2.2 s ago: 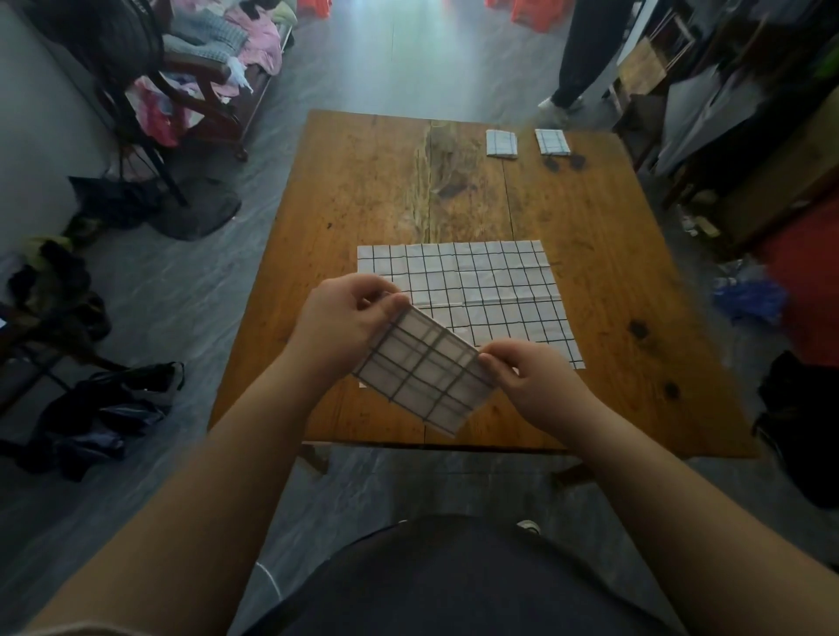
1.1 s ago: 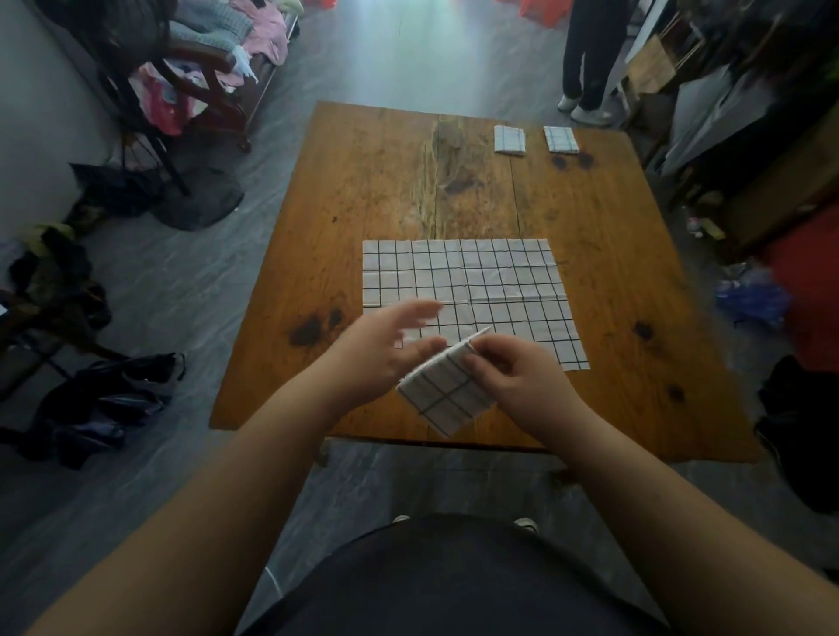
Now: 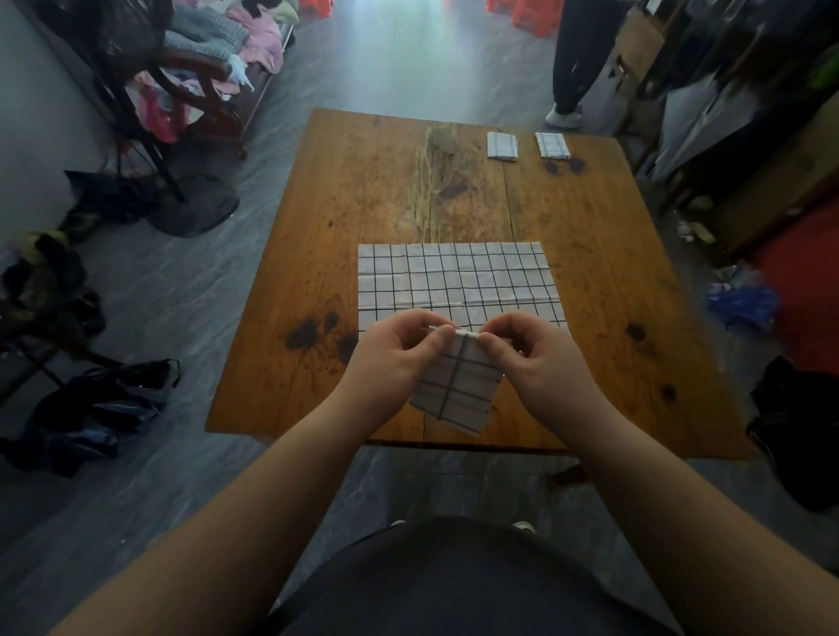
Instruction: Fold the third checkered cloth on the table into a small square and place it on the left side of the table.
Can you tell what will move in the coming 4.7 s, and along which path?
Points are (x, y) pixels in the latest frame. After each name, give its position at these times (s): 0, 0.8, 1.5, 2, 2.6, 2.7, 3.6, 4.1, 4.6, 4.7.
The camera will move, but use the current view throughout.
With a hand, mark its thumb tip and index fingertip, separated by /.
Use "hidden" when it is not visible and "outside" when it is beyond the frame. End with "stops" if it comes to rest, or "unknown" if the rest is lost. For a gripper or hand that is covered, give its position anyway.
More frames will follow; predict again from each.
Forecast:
white checkered cloth: (459, 380) (463, 425) (603, 441) outside outside outside outside outside outside outside
left hand: (447, 328)/(453, 331) (468, 372)/(458, 393) (590, 407)/(598, 416) outside outside outside outside outside outside (829, 91)/(830, 96)
right hand: (481, 335)/(478, 338) (465, 367)/(460, 363) (618, 385)/(614, 391) outside outside outside outside outside outside outside

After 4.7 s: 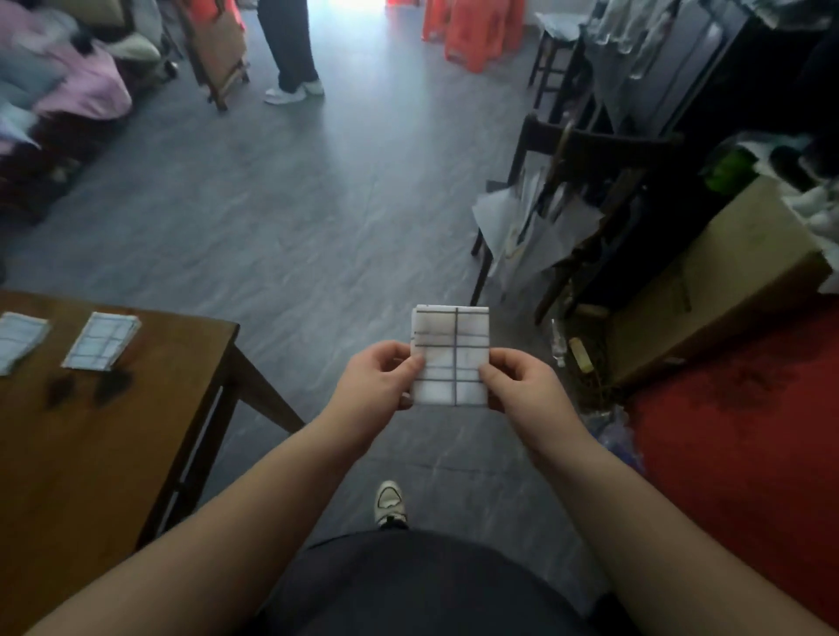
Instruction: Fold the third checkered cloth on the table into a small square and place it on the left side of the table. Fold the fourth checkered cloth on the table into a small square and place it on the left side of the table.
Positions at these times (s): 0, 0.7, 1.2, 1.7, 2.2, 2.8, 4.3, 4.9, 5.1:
white checkered cloth: (451, 355) (335, 120) (192, 78) outside outside outside outside hidden hidden
left hand: (422, 355)/(425, 365) (315, 128)/(318, 137) (177, 98)/(184, 101) outside outside outside (70, 191)/(76, 214) (345, 178)/(380, 191) (397, 249)/(438, 269)
right hand: (479, 366)/(468, 361) (355, 132)/(356, 135) (216, 87)/(217, 85) outside outside outside (36, 197)/(6, 226) (299, 190)/(303, 212) (335, 269)/(337, 307)

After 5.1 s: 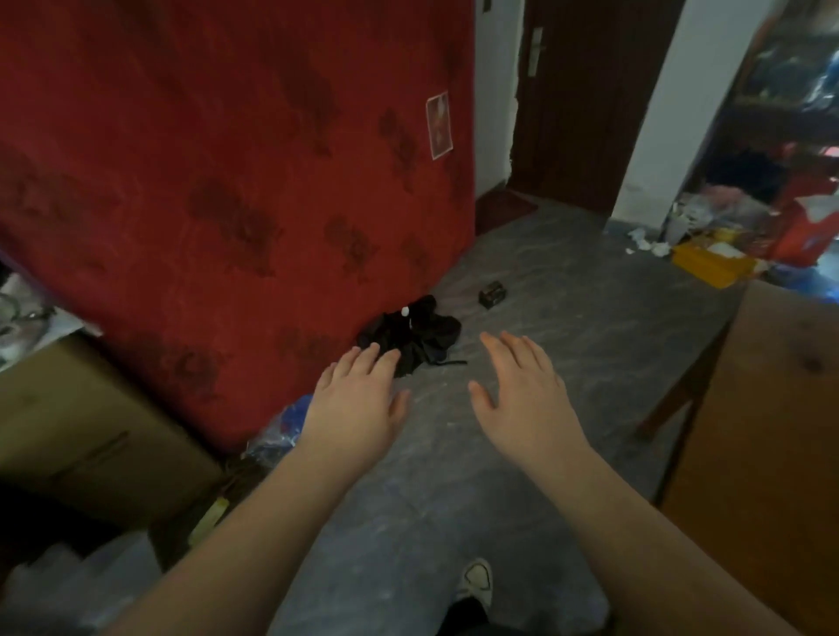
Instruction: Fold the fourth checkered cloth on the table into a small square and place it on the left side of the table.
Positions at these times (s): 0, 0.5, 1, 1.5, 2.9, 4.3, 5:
left hand: (407, 388)/(394, 345) (486, 223)/(480, 202) (526, 151)/(528, 137) (624, 130)/(630, 117) outside outside outside
right hand: (473, 382)/(488, 332) (535, 233)/(553, 206) (562, 154)/(587, 137) (656, 141)/(685, 129) outside outside outside

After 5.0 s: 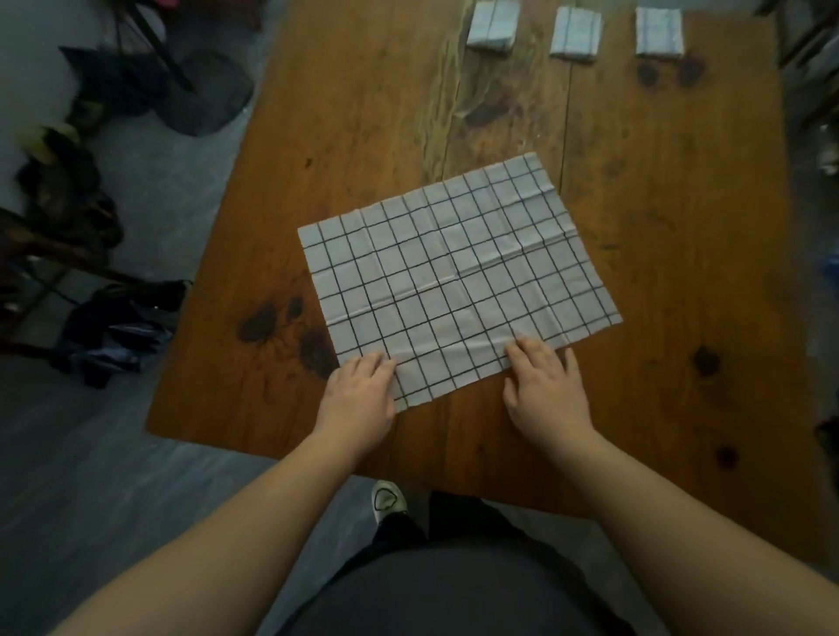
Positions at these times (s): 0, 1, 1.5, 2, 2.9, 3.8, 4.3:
white checkered cloth: (456, 278) (451, 303) (451, 353) (447, 369) (416, 388) (438, 348) (430, 347)
left hand: (391, 390)/(393, 352) (371, 401)/(374, 363) (368, 506)/(377, 454) (336, 497)/(349, 484) (296, 401)/(306, 390) (368, 303)/(378, 265) (376, 411)/(406, 374)
right hand: (506, 374)/(511, 337) (463, 457)/(461, 403) (513, 526)/(506, 470) (512, 525)/(500, 505) (527, 451)/(523, 439) (510, 301)/(510, 293) (541, 421)/(551, 400)

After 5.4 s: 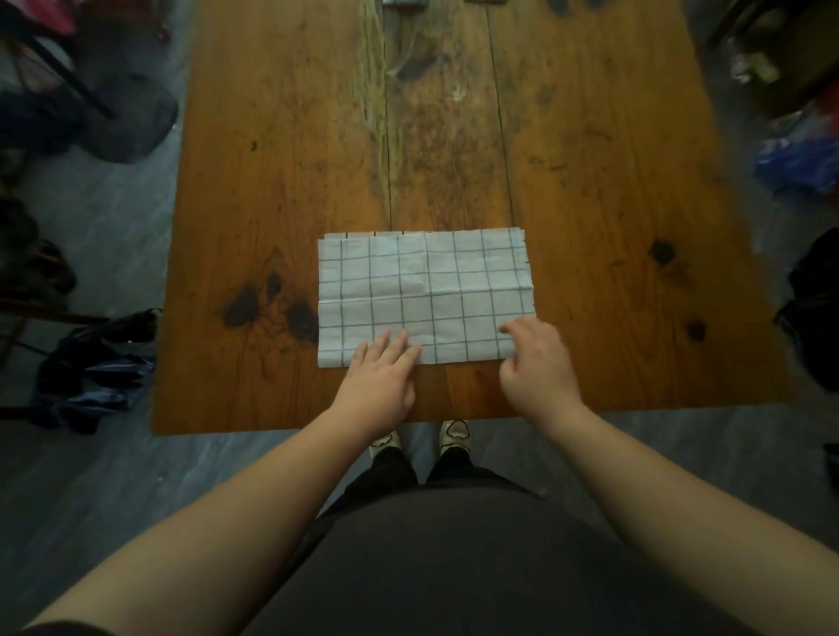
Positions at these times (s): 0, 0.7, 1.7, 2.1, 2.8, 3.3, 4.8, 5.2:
white checkered cloth: (427, 295) (427, 296) (427, 296) (427, 296) (428, 295) (428, 295) (433, 301) (483, 302)
left hand: (411, 378)/(417, 335) (410, 409)/(408, 358) (391, 397)/(384, 350) (406, 398)/(406, 352) (412, 366)/(415, 351) (426, 364)/(425, 357) (446, 193)/(466, 190) (495, 179)/(509, 187)
right hand: (507, 354)/(499, 322) (420, 401)/(420, 354) (471, 394)/(481, 350) (454, 393)/(457, 349) (458, 362)/(454, 356) (459, 357)/(459, 353) (480, 203)/(477, 204) (542, 202)/(528, 213)

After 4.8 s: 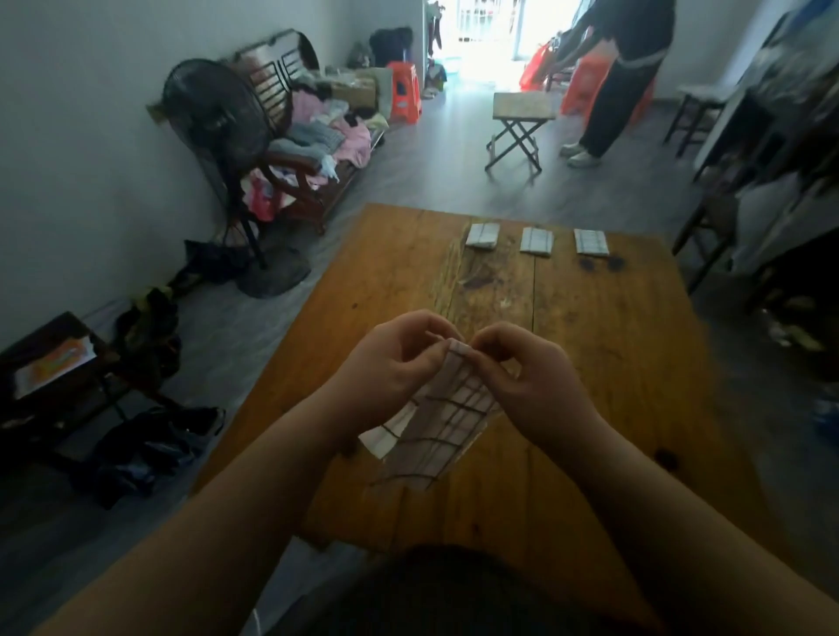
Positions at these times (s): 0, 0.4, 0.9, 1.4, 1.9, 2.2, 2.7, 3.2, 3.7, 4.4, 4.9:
white checkered cloth: (435, 417) (468, 426) (450, 411) (420, 381) (413, 383) (436, 419) (399, 364) (405, 373) (400, 396) (458, 433) (447, 419)
left hand: (449, 347)/(459, 348) (476, 346)/(484, 352) (467, 345)/(469, 352) (398, 294)/(404, 302) (431, 334)/(434, 340) (454, 355)/(456, 361) (365, 279)/(373, 285) (407, 321)/(412, 327) (394, 312)/(393, 298) (461, 388)/(479, 373) (423, 370)/(440, 371)
right hand: (468, 357)/(465, 357) (497, 362)/(491, 367) (477, 367)/(467, 371) (517, 386)/(504, 388) (484, 369)/(477, 348) (454, 368)/(448, 381) (502, 386)/(488, 390) (476, 379)/(467, 350) (447, 394)/(436, 393) (474, 391)/(463, 383) (489, 377)/(485, 376)

